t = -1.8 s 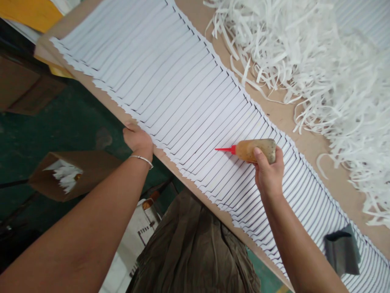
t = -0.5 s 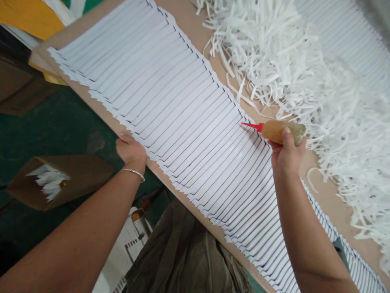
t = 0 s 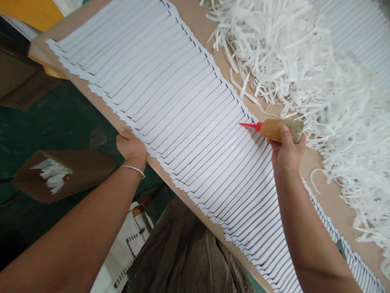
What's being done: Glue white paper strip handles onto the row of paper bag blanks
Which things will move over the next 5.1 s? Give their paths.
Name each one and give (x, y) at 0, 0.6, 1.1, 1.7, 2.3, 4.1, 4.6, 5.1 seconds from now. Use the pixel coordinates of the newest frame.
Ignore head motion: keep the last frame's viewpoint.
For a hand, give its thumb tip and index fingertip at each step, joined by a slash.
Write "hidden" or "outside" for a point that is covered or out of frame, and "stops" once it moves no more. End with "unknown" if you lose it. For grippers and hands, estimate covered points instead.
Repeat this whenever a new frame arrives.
amber glue bottle with red nozzle: (277, 130) (247, 161) (218, 185) (281, 139) (277, 123) (280, 123) (270, 116) (247, 143)
right hand: (286, 127)/(293, 128) (251, 163)/(264, 156) (215, 192)/(235, 174) (285, 141)/(301, 137) (285, 120)/(292, 120) (290, 122)/(298, 121) (279, 112)/(286, 112) (252, 142)/(263, 137)

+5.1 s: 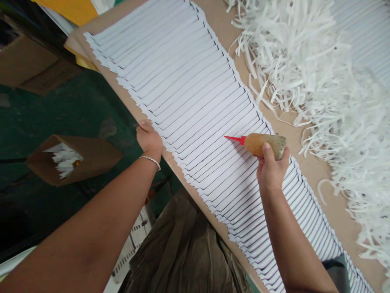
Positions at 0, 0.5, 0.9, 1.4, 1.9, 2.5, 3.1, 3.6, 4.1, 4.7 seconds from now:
amber glue bottle with red nozzle: (261, 146) (229, 167) (231, 172) (287, 115) (279, 119) (247, 146) (217, 167) (289, 109) (278, 111) (248, 136)
right hand: (268, 145)/(277, 142) (229, 172)/(246, 160) (220, 185)/(248, 166) (298, 111)/(304, 113) (287, 116)/(296, 117) (250, 147)/(262, 142) (213, 176)/(235, 157) (299, 103)/(305, 105) (286, 107)/(294, 108) (253, 135)/(265, 131)

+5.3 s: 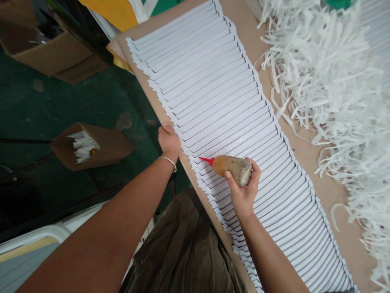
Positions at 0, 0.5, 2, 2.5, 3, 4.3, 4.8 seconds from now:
amber glue bottle with red nozzle: (230, 168) (306, 130) (241, 155) (238, 164) (301, 115) (250, 140) (223, 154)
right hand: (227, 173)/(247, 160) (310, 130)/(328, 128) (242, 158)/(259, 150) (228, 173)/(257, 156) (315, 109)/(319, 113) (255, 139)/(267, 137) (220, 159)/(241, 146)

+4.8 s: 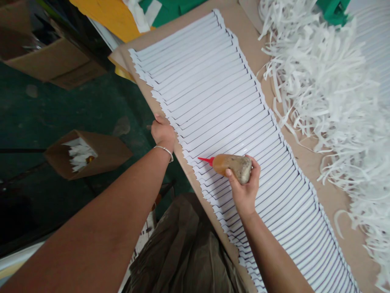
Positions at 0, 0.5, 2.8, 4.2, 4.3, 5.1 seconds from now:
amber glue bottle with red nozzle: (230, 166) (307, 125) (299, 117) (241, 139) (235, 142) (281, 140)
right hand: (228, 171)/(247, 157) (314, 125)/(326, 124) (304, 116)/(321, 114) (244, 140)/(258, 134) (236, 144)/(251, 137) (297, 136)/(293, 136)

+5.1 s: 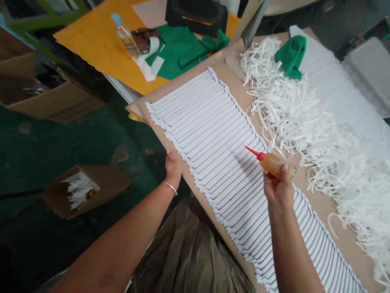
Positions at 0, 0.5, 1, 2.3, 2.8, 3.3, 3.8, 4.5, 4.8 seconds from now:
amber glue bottle with red nozzle: (274, 165) (278, 135) (271, 134) (231, 169) (273, 129) (265, 133) (242, 152) (226, 162) (239, 150)
right hand: (285, 164)/(282, 161) (285, 132)/(289, 134) (277, 131)/(283, 133) (227, 179)/(245, 163) (280, 126)/(285, 129) (270, 130)/(277, 132) (245, 153)/(255, 150) (222, 171)/(239, 156) unknown

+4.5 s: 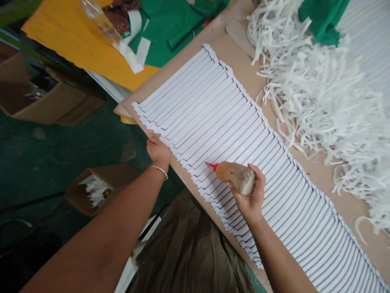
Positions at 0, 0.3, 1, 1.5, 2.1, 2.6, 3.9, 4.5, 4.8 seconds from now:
amber glue bottle with red nozzle: (233, 175) (249, 157) (281, 122) (254, 148) (226, 170) (284, 124) (240, 148) (223, 165) (280, 119)

